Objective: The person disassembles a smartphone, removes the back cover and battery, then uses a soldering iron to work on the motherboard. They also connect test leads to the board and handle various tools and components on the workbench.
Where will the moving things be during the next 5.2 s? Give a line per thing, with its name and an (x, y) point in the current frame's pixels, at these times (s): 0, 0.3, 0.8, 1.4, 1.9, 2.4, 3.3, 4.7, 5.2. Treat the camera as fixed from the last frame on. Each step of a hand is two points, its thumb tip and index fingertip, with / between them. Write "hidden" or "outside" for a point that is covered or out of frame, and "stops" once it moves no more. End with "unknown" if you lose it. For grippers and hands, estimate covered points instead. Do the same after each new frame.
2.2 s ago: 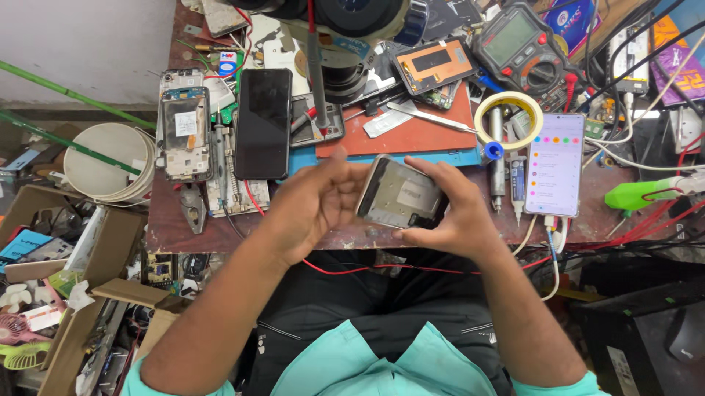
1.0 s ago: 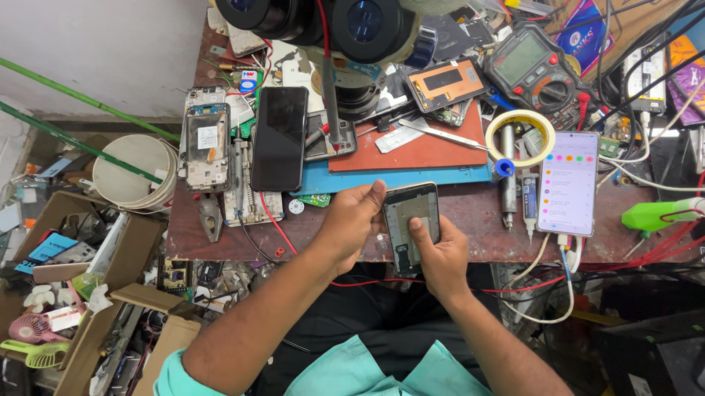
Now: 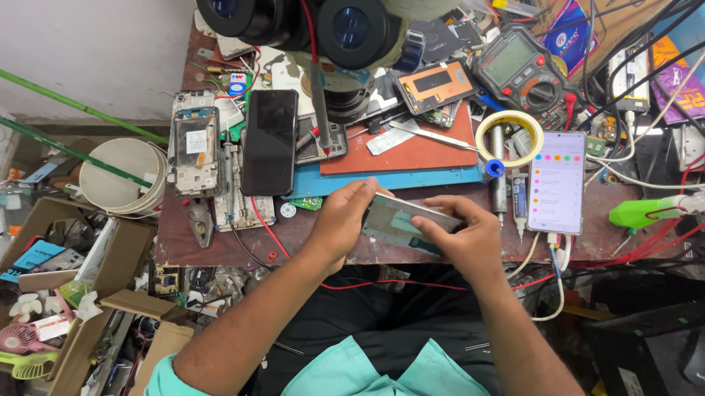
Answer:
phone chassis with blue motherboard: (410, 225) (411, 232) (412, 220) (418, 219) (422, 220) (421, 217) (431, 216) (407, 219) (382, 235)
beige phone back housing: (411, 220) (411, 227) (411, 217) (414, 220) (415, 221) (412, 216) (416, 212) (322, 201) (333, 204)
left hand: (372, 182)/(391, 201) (374, 187)/(391, 207) (364, 190)/(385, 199) (371, 189)/(396, 199) (370, 188)/(397, 200) (362, 182)/(391, 195) (414, 254)/(414, 180) (255, 181)/(323, 127) (300, 148)/(354, 153)
right hand: (415, 222)/(425, 207) (420, 229)/(425, 222) (416, 219)/(417, 207) (428, 218)/(425, 205) (432, 217)/(428, 200) (427, 215)/(424, 200) (405, 250)/(414, 192) (425, 246)/(431, 177) (396, 258)/(403, 208)

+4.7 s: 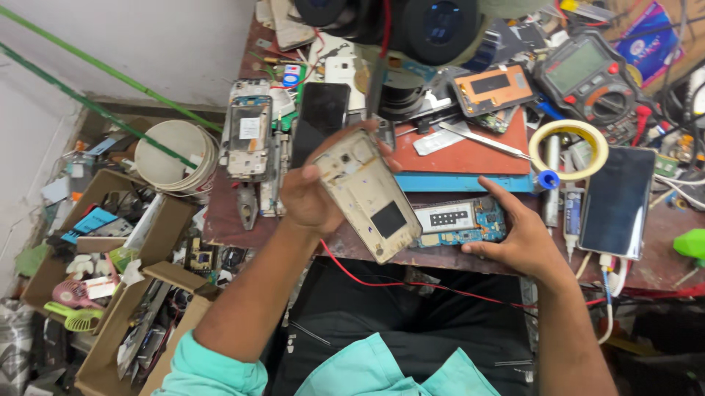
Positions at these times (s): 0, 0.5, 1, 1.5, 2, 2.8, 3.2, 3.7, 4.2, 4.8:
phone chassis with blue motherboard: (454, 223) (428, 237) (441, 235) (441, 235) (441, 235) (441, 235) (440, 232) (435, 233) (439, 227) (436, 224)
beige phone back housing: (368, 197) (375, 200) (413, 212) (435, 148) (430, 145) stops
left hand: (310, 171)/(377, 122) (350, 142)/(402, 151) (436, 176)/(438, 145) (475, 167)/(506, 129) (428, 232)/(428, 194) (414, 259)/(421, 217) (419, 260)/(414, 225) (420, 255)/(407, 228) (420, 250)/(424, 216) (416, 252)/(426, 222)
right hand: (464, 253)/(477, 183) (433, 262)/(445, 212) (448, 240)/(456, 195) (498, 206)/(488, 192) (475, 219)/(470, 200) (479, 211)/(478, 196) (473, 248)/(481, 200) (459, 257)/(467, 200) (456, 252)/(471, 190) (428, 239)/(466, 179)

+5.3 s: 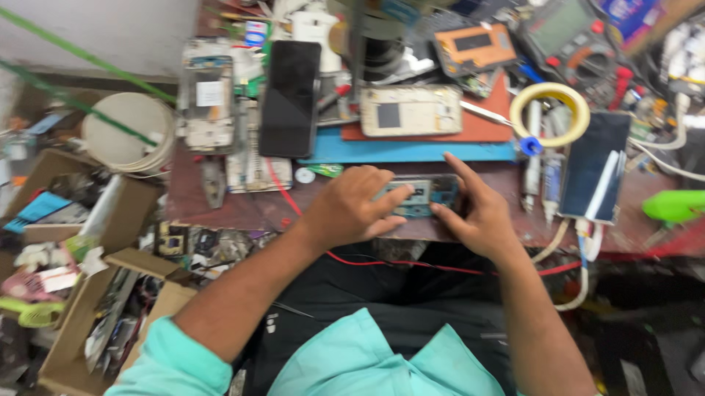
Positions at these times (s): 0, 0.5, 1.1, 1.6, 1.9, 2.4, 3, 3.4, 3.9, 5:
left hand: (399, 225)/(406, 190) (397, 226)/(402, 189) (402, 224)/(401, 191) (399, 223)/(385, 196) (399, 224)/(387, 197) (399, 225)/(386, 197) (399, 226)/(388, 200) (398, 226)/(387, 202) (398, 226)/(387, 204) (401, 230)/(398, 192)
right hand: (436, 209)/(451, 153) (467, 187)/(484, 138) (438, 212)/(416, 165) (435, 219)/(399, 169) (432, 215)/(399, 178) (451, 208)/(442, 166) (440, 214)/(453, 148) (441, 213)/(454, 148) (437, 209)/(443, 153) (435, 212)/(435, 164)

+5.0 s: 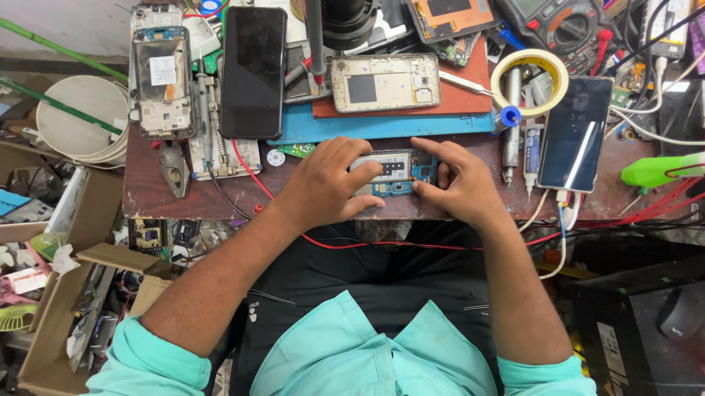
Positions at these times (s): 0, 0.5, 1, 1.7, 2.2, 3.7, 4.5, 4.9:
phone chassis with blue motherboard: (394, 173) (399, 157) (393, 158) (391, 156) (392, 157) (393, 156) (401, 158) (403, 163)
left hand: (381, 211)/(376, 171) (391, 183)/(382, 123) (383, 164)/(377, 115) (387, 193)/(364, 113) (385, 192)/(366, 113) (388, 215)/(367, 114) (385, 211)/(382, 126) (386, 212)/(386, 132)
right hand: (416, 191)/(413, 140) (422, 183)/(437, 123) (410, 192)/(398, 163) (412, 195)/(398, 169) (413, 194)/(399, 165) (412, 194)/(398, 166) (448, 161)/(493, 113) (449, 162)/(479, 117)

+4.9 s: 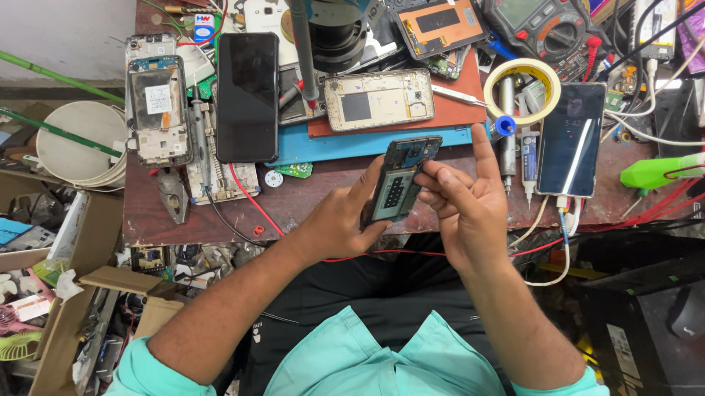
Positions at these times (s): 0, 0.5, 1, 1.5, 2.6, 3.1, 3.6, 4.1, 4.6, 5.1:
phone chassis with blue motherboard: (400, 180) (393, 167) (392, 177) (394, 182) (394, 177) (393, 178) (394, 178) (395, 179) (398, 182) (399, 184)
left hand: (387, 227)/(381, 149) (385, 221)/(368, 135) (373, 230)/(369, 134) (370, 231)/(374, 138) (368, 229)/(376, 135) (370, 227)/(379, 137) (370, 227)/(377, 136) (369, 228)/(378, 137) (371, 229)/(384, 140) (371, 231)/(383, 141)
right hand: (446, 176)/(474, 128) (463, 166)/(463, 137) (423, 181)/(417, 156) (411, 183)/(417, 142) (414, 200)/(423, 140) (411, 196)/(419, 140) (413, 198)/(420, 141) (415, 194)/(420, 141) (417, 192)/(422, 151) (418, 195)/(422, 147)

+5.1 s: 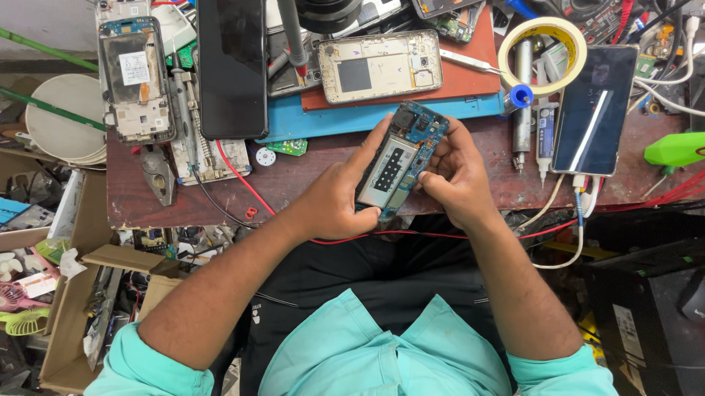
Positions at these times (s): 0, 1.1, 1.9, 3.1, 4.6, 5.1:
phone chassis with blue motherboard: (401, 162) (404, 151) (407, 161) (416, 161) stops
left hand: (371, 213)/(384, 114) (368, 189)/(375, 108) (392, 202)/(397, 136) (415, 205)/(396, 144) (420, 195)/(399, 149) (68, 211)/(73, 194)
right hand: (422, 174)/(427, 121) (423, 173)/(453, 96) (428, 164)/(430, 146) (455, 143)/(462, 136) unknown

